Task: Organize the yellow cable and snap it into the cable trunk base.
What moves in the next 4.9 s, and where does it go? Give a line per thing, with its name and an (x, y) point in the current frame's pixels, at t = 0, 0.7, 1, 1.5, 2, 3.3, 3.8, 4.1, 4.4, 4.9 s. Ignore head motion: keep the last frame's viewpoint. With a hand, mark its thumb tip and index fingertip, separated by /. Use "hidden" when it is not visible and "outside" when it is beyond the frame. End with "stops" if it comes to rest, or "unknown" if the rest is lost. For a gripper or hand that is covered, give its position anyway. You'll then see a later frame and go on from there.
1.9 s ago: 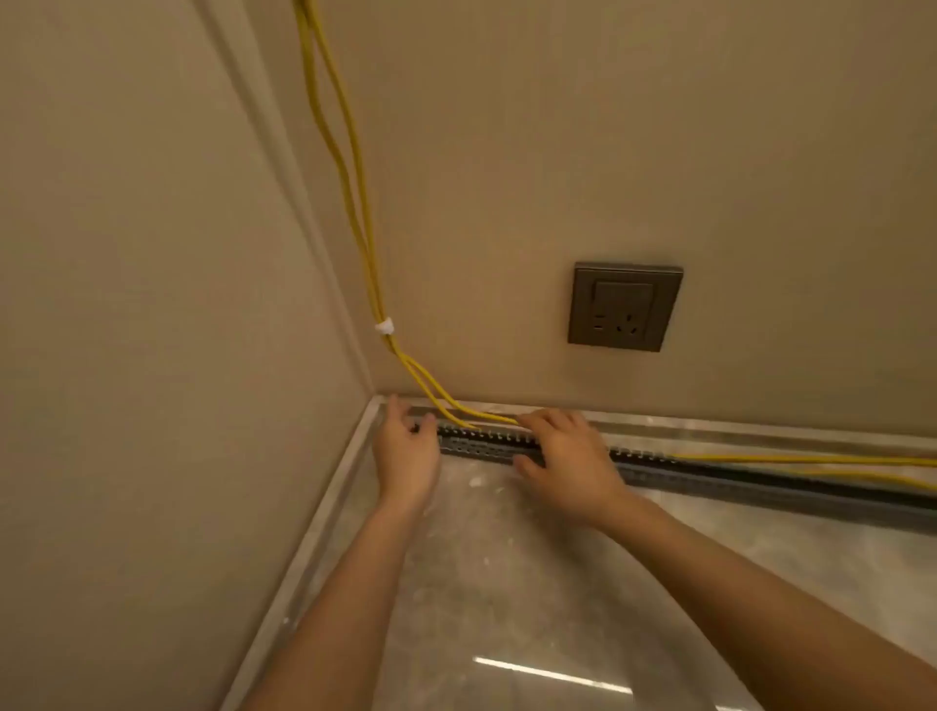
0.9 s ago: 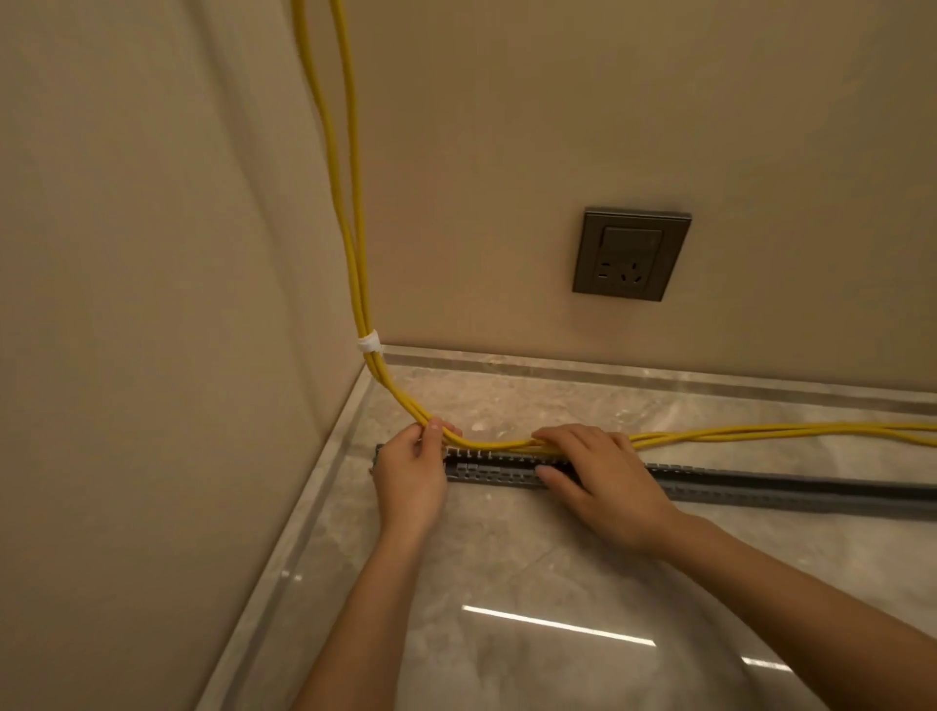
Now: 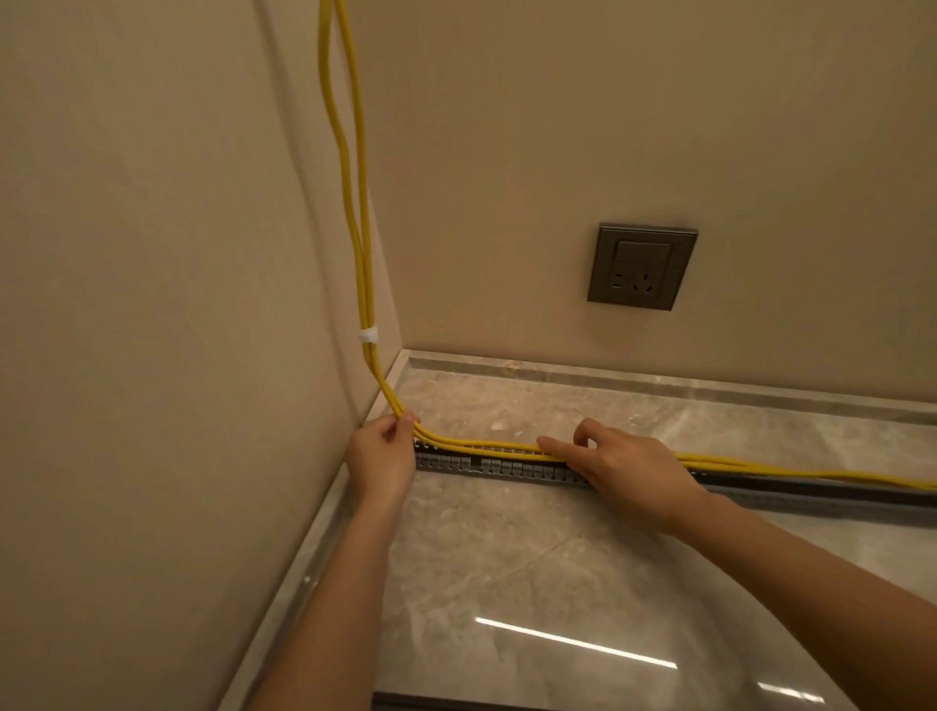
yellow cable: (498, 447) (498, 452) (506, 452) (542, 467) (607, 471) (674, 480) (684, 489) (674, 487) stops
left hand: (405, 411)/(421, 421) (411, 427)/(418, 437) (425, 435)/(431, 443) (552, 480)/(543, 437) (582, 487)/(562, 434) (648, 491)/(638, 448) (658, 498)/(635, 443) (787, 537)/(778, 468) (838, 511)/(824, 475) (828, 495)/(815, 487)
right hand: (578, 461)/(536, 422) (575, 463)/(525, 437) (576, 462)/(544, 449) (568, 496)/(551, 464) (657, 477)/(637, 450) (786, 479)/(792, 482) (790, 536)/(789, 484) (800, 553)/(782, 477) (915, 496)/(878, 475) outside

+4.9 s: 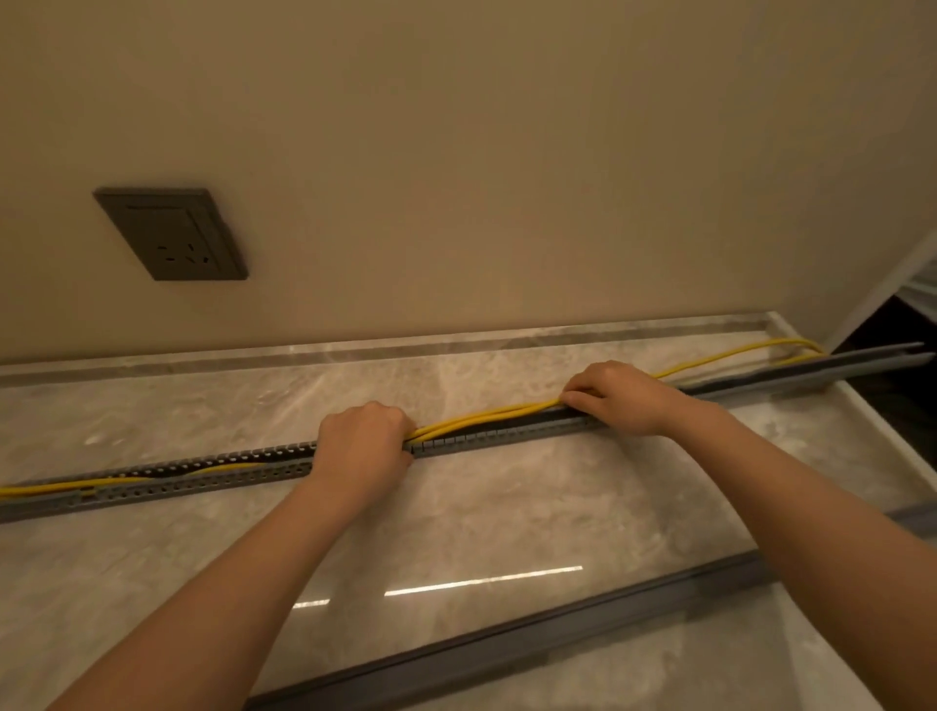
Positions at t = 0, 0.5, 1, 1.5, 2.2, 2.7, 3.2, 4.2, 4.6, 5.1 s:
yellow cable: (242, 468) (267, 463) (265, 465) (256, 464) (338, 464) (373, 461) (437, 444) (515, 429) (535, 426) (535, 430)
left hand: (412, 435)/(414, 428) (412, 433)/(406, 430) (412, 434)/(413, 428) (504, 485)/(503, 449) (529, 460)/(503, 430) (595, 421)/(571, 420) (671, 405)/(651, 407) (724, 388)/(710, 396) (719, 403)/(706, 380) (697, 406)/(685, 412)
right hand: (562, 393)/(566, 407) (563, 392)/(581, 396) (579, 406)/(595, 414) (569, 410)/(596, 420) (624, 413)/(606, 402) (674, 375)/(661, 381) (713, 382)/(715, 382) (788, 361)/(781, 366) (794, 365)/(802, 362) (805, 386)/(811, 391)

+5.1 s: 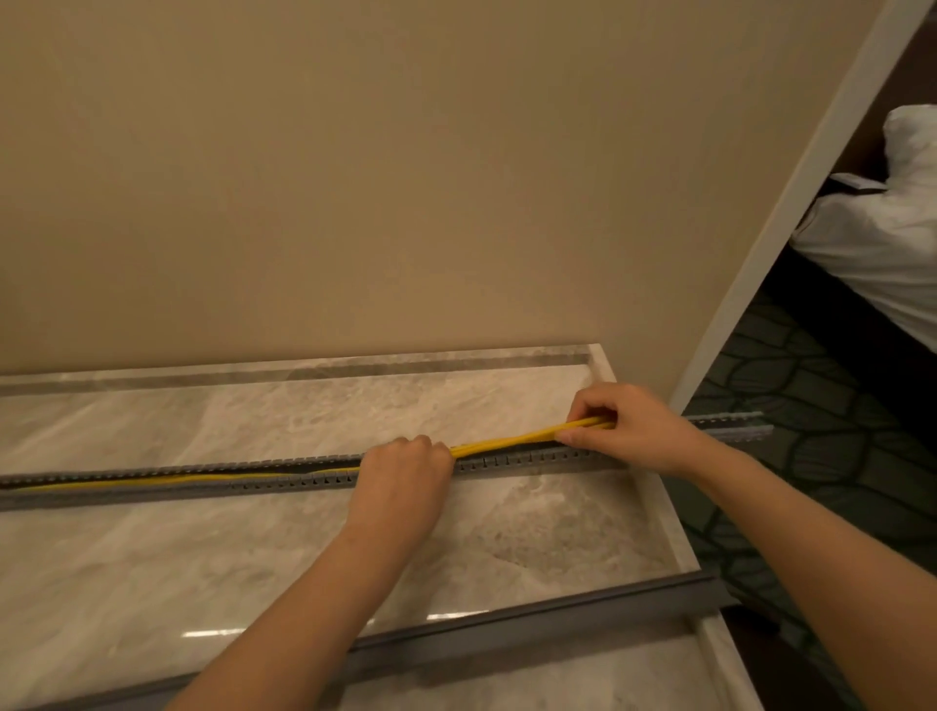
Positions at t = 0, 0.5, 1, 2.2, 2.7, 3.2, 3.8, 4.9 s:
yellow cable: (161, 479) (122, 489) (162, 485) (402, 464) (407, 465) (408, 465) (419, 460) (418, 466)
slotted gray cable trunk base: (249, 476) (249, 476) (249, 476) (319, 473) (320, 472) (310, 470) (327, 464) (325, 474)
left hand: (437, 452)/(433, 458) (454, 459)/(446, 467) (565, 446)/(561, 423) (602, 429)/(577, 430) (600, 435)/(576, 427) (593, 449)/(590, 419) (648, 433)/(634, 417) (650, 463)/(647, 432)
right hand: (556, 434)/(567, 439) (547, 438)/(553, 438) (554, 415)/(553, 422) (720, 445)/(644, 459) (743, 378)/(705, 397) (739, 375)/(741, 397) (748, 402)/(743, 409) (722, 405)/(713, 410)

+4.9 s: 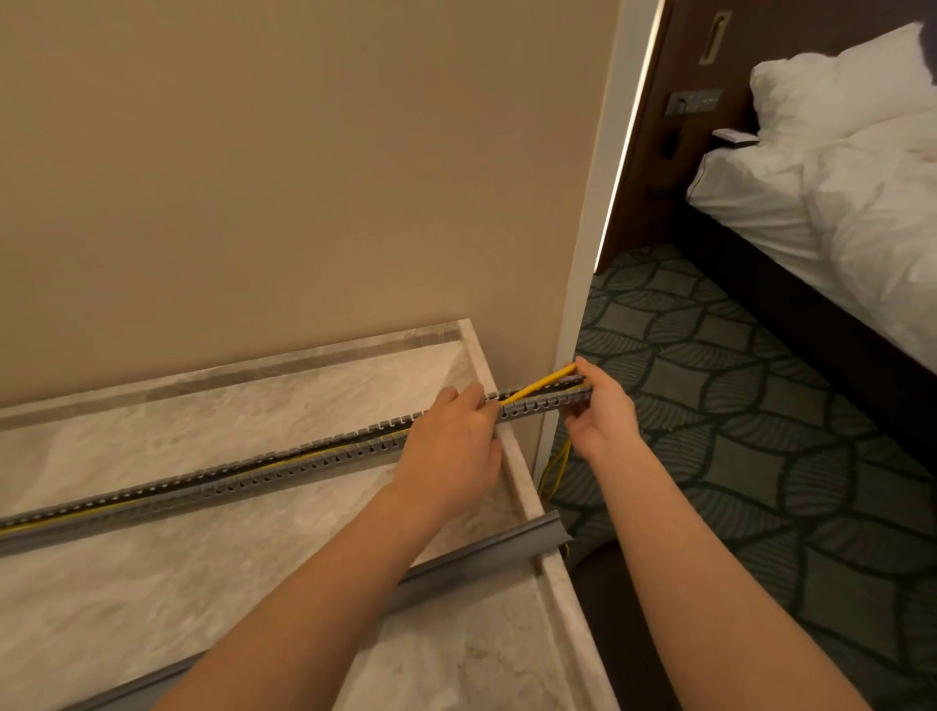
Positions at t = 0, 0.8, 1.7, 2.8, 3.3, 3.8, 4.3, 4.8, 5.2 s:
yellow cable: (278, 466) (289, 461) (123, 514) outside outside outside outside outside outside
slotted gray cable trunk base: (183, 491) (176, 488) outside outside outside outside outside outside outside
left hand: (499, 425)/(500, 396) (506, 448)/(498, 383) (374, 469)/(376, 425) outside outside outside outside outside outside
right hand: (573, 360)/(571, 365) (598, 372)/(583, 376) (532, 367)/(532, 409) outside outside outside outside outside outside

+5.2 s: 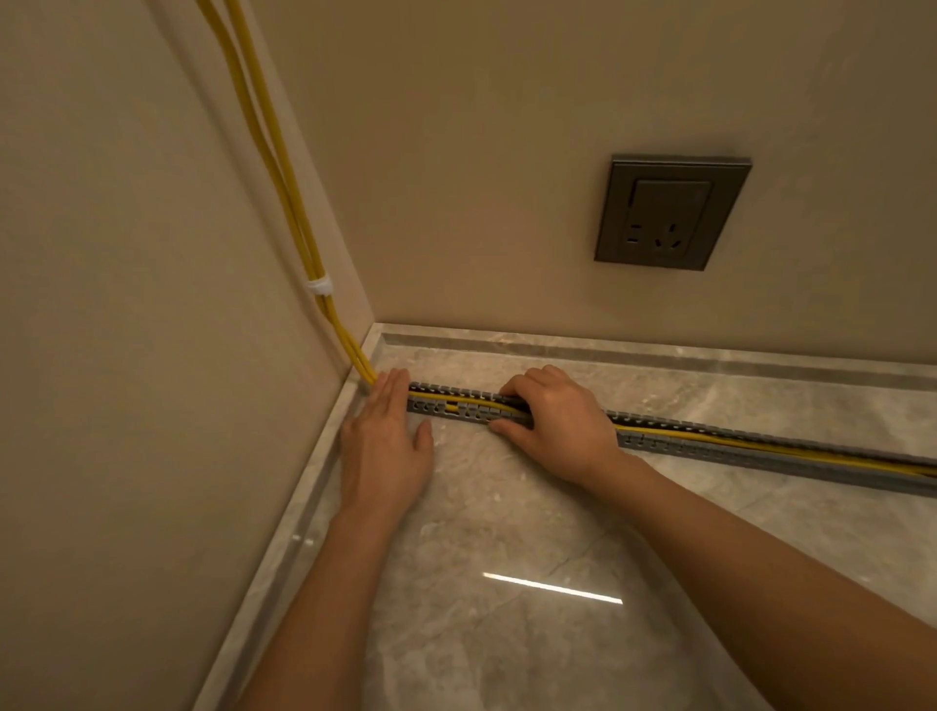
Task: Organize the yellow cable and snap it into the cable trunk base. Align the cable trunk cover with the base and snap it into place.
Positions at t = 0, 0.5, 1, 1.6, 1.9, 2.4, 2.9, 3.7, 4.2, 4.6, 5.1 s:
yellow cable: (454, 399) (448, 399) (450, 399) (446, 399) (603, 438) stops
slotted gray cable trunk base: (747, 447) (735, 447) (743, 448) (734, 447) (755, 445) (826, 459) (826, 459) (826, 459) (826, 459) (841, 462) (828, 463)
gray cable trunk cover: (640, 652) (640, 652) (640, 652) (640, 652) (640, 652) (640, 652) (818, 643) (880, 610) (917, 599) stops
left hand: (424, 418)/(400, 364) (414, 417)/(392, 370) (359, 359)/(348, 333) (369, 381)/(368, 362) (419, 425)/(388, 383) outside outside (609, 614)/(594, 606) (532, 473)/(532, 444) (435, 408)/(411, 370) (429, 403)/(415, 376)
right hand: (489, 418)/(501, 395) (486, 416)/(498, 393) (486, 417)/(498, 394) (488, 416)/(499, 394) (490, 416)/(498, 383) (555, 634)/(537, 569) outside (746, 634)/(721, 615) (742, 491)/(722, 448) (672, 448)/(662, 400) (681, 448)/(669, 413)

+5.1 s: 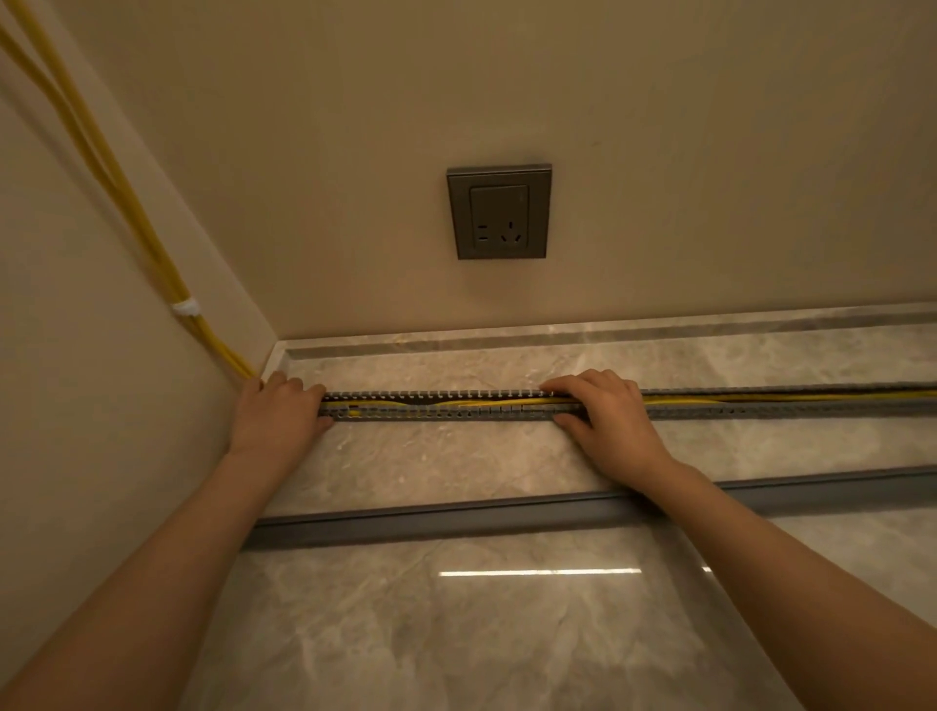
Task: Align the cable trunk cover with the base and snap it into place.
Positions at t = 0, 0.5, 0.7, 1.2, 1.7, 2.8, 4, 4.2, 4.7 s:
slotted gray cable trunk base: (681, 405) (684, 410) (684, 417) (695, 427) stops
gray cable trunk cover: (732, 497) (732, 497) (732, 497) (719, 490) (737, 491) (679, 399) (663, 408) (637, 408) (613, 412)
left hand: (336, 407)/(322, 385) (335, 421)/(318, 403) (336, 433)/(315, 417) (371, 458)/(374, 421) (446, 496)/(407, 508) (476, 409)/(451, 389) (456, 429)/(434, 414) (412, 427)/(395, 404) (361, 438)/(358, 410)
right hand: (555, 410)/(543, 382) (554, 430)/(544, 392) (527, 477)/(527, 443) (527, 523)/(513, 480) (536, 494)/(517, 467) (676, 412)/(736, 398) (486, 439)/(483, 403) (455, 428)/(456, 401) (364, 441)/(361, 409)

